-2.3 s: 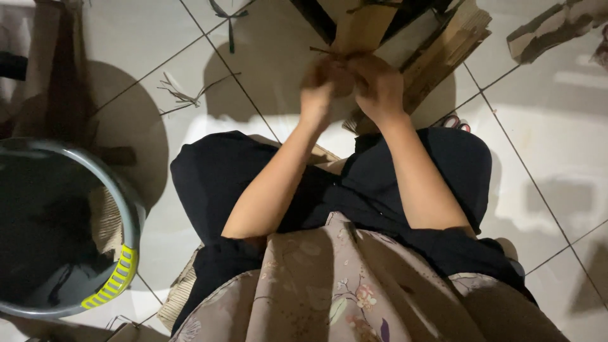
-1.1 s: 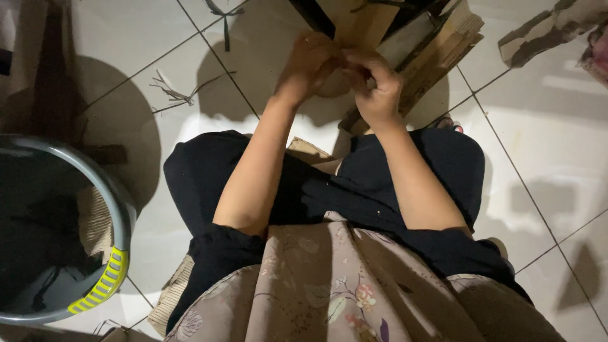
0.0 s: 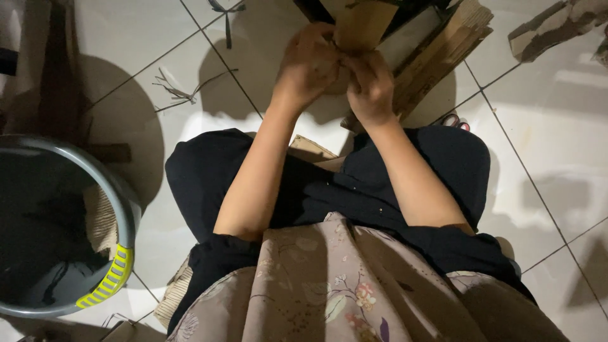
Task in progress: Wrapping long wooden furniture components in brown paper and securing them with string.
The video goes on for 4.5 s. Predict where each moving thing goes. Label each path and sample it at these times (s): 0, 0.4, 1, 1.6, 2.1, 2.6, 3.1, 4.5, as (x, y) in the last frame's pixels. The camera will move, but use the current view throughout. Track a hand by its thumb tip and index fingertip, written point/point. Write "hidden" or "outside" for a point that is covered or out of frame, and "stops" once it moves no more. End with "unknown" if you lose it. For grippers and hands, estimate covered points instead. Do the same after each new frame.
frayed dark string: (188, 97) (188, 97) (188, 97) (188, 97) (188, 97) (188, 97) (274, 95) (347, 82)
left hand: (334, 63)/(337, 49) (334, 61)/(329, 49) (333, 70)/(322, 61) (287, 96)/(286, 84) (255, 135)/(242, 121) (248, 129)/(239, 121) (260, 134)/(251, 121) (326, 80)/(330, 95)
right hand: (351, 59)/(344, 61) (354, 63)/(343, 65) (351, 67)/(340, 68) (333, 102)/(336, 102) (280, 124)/(274, 114) (202, 95)/(198, 92) (277, 98)/(284, 96) (371, 94)/(365, 97)

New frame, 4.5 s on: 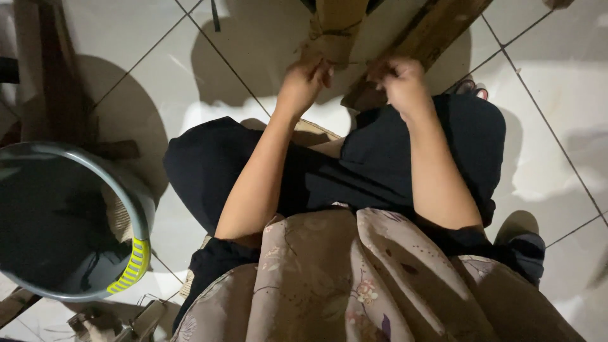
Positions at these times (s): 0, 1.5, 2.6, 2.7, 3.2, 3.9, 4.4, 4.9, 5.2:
frayed dark string: (347, 64) hidden hidden hidden (302, 57) (340, 63) (342, 65) (348, 64) (348, 63)
left hand: (324, 64)/(330, 79) (336, 77)/(330, 88) (321, 20)/(330, 20) (323, 21)/(327, 24) (296, 49)/(297, 38) (332, 68)/(334, 61) (340, 49)/(338, 68) (338, 51)/(347, 57) (331, 56)/(343, 52)
right hand: (376, 73)/(369, 78) (406, 65)/(419, 58) (348, 50)/(353, 46) (355, 35)/(366, 50) (352, 66)/(354, 60) (353, 62)/(353, 66) (345, 71)/(344, 78) (353, 72)/(352, 77) (355, 68)/(356, 79)

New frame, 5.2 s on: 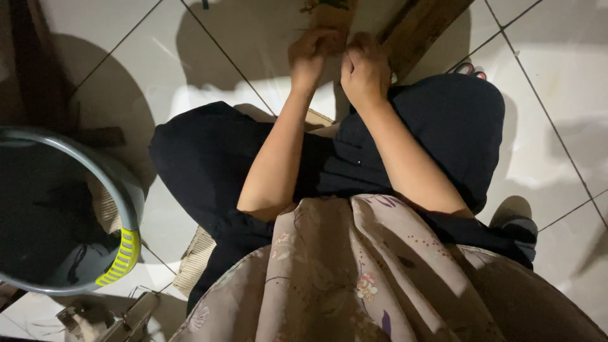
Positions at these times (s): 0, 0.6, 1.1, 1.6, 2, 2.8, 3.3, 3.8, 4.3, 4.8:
gray basin with yellow-green handles: (51, 211) (51, 211) (51, 211) (51, 211) (51, 211) (105, 209) (143, 179) (149, 165) (156, 174) (120, 212)
frayed dark string: (342, 46) (340, 43) (320, 68) (173, 149) (147, 210) (162, 193) (106, 171) (106, 171) hidden hidden
tangled bunch of dark strings: hidden hidden hidden hidden hidden (63, 266) (63, 266) (63, 266) (93, 257) (75, 217)
left hand: (325, 38)/(337, 34) (320, 36)/(321, 44) (317, 58)/(314, 49) (168, 158)/(169, 140) (154, 213)/(137, 202) (176, 221)/(168, 209) (199, 191)/(182, 189) (242, 200)/(239, 204) (219, 207)/(208, 212) (137, 234)/(127, 221)
right hand: (350, 51)/(351, 62) (353, 36)/(353, 54) (325, 69)/(327, 75) (181, 140)/(198, 143) (152, 210)/(126, 203) (162, 190)/(170, 187) (150, 192)/(131, 191) (178, 212)/(150, 229) (133, 228)/(129, 233) (90, 180)/(95, 168)

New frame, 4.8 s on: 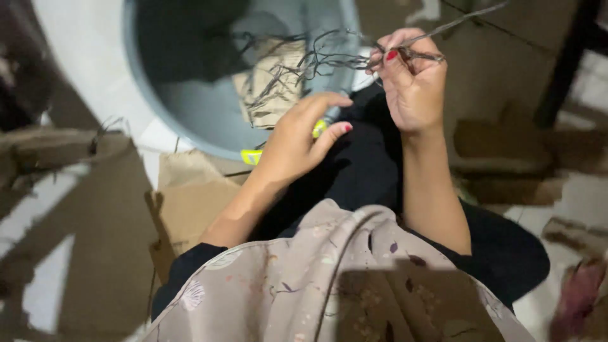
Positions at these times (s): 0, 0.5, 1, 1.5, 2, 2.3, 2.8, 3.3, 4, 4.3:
gray basin with yellow-green handles: (242, 57) (221, 32) stops
tangled bunch of dark strings: (342, 59) (508, 130) (410, 99) (397, 96) stops
long dark string: (447, 27) (585, 152) (449, 75) (505, 100) (491, 167) (489, 160) (498, 160) (502, 163) (498, 162) (467, 143)
left hand: (347, 126)/(349, 107) (524, 121)/(534, 100) (519, 58)/(508, 76) (514, 101)/(522, 106) (490, 146)/(484, 153) (474, 140)/(471, 142) (464, 143)/(467, 141) (467, 145)/(472, 142) (465, 140)/(468, 135) (458, 129)/(461, 125)
right hand: (386, 54)/(391, 49) (532, 130)/(534, 134) (401, 109)/(394, 109) (481, 125)/(485, 118) (498, 179)/(493, 183) (501, 199)/(506, 216) (514, 207)/(515, 216) (512, 201)/(514, 215) (503, 210)/(509, 216) (479, 179)/(476, 174)

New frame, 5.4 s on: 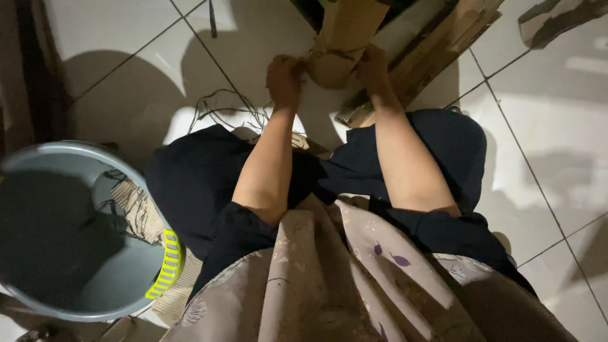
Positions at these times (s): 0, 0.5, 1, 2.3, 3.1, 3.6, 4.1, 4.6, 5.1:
long dark string: (328, 59) (307, 73) (333, 95) (333, 83) (334, 83) (336, 76) (337, 80) (336, 83) (339, 85)
left hand: (298, 63)/(296, 60) (283, 81)/(291, 71) (310, 107)/(314, 103) (325, 77)/(332, 85) (324, 83)/(334, 76) (328, 91)/(324, 96) (327, 85)/(330, 84) (319, 95)/(335, 90) (331, 101)/(342, 96)
right hand: (354, 55)/(353, 59) (364, 60)/(354, 63) (359, 87)/(352, 85) (347, 84)/(341, 72) (343, 97)/(336, 100) (346, 85)/(349, 85) (354, 87)/(351, 95) (333, 84)/(337, 85) (338, 80)/(342, 74)

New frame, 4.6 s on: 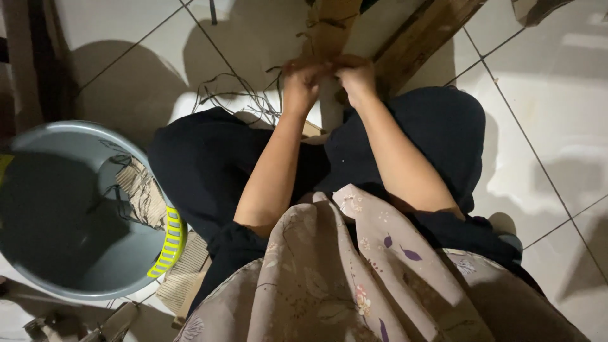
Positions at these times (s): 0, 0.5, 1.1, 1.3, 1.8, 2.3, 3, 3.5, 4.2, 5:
long dark string: (331, 65) (334, 67) (325, 64) (321, 64) (328, 56) (333, 58) (333, 61) (339, 59) (326, 58) (322, 55)
left hand: (314, 76)/(330, 70) (326, 83)/(336, 76) (315, 64)/(317, 62) (312, 62)/(315, 61) (307, 54)/(312, 53) (316, 56)/(317, 52) (333, 61)/(333, 70) (327, 63)/(335, 64) (318, 64)/(312, 70) (310, 63)/(310, 65)
right hand: (328, 67)/(332, 67) (333, 63)/(336, 57) (339, 67)/(334, 65) (330, 71)/(323, 69) (362, 62)/(339, 56) (356, 68)/(342, 68) (333, 65)/(332, 66) (346, 61)/(334, 55) (335, 63)/(326, 68) (339, 68)/(325, 64)

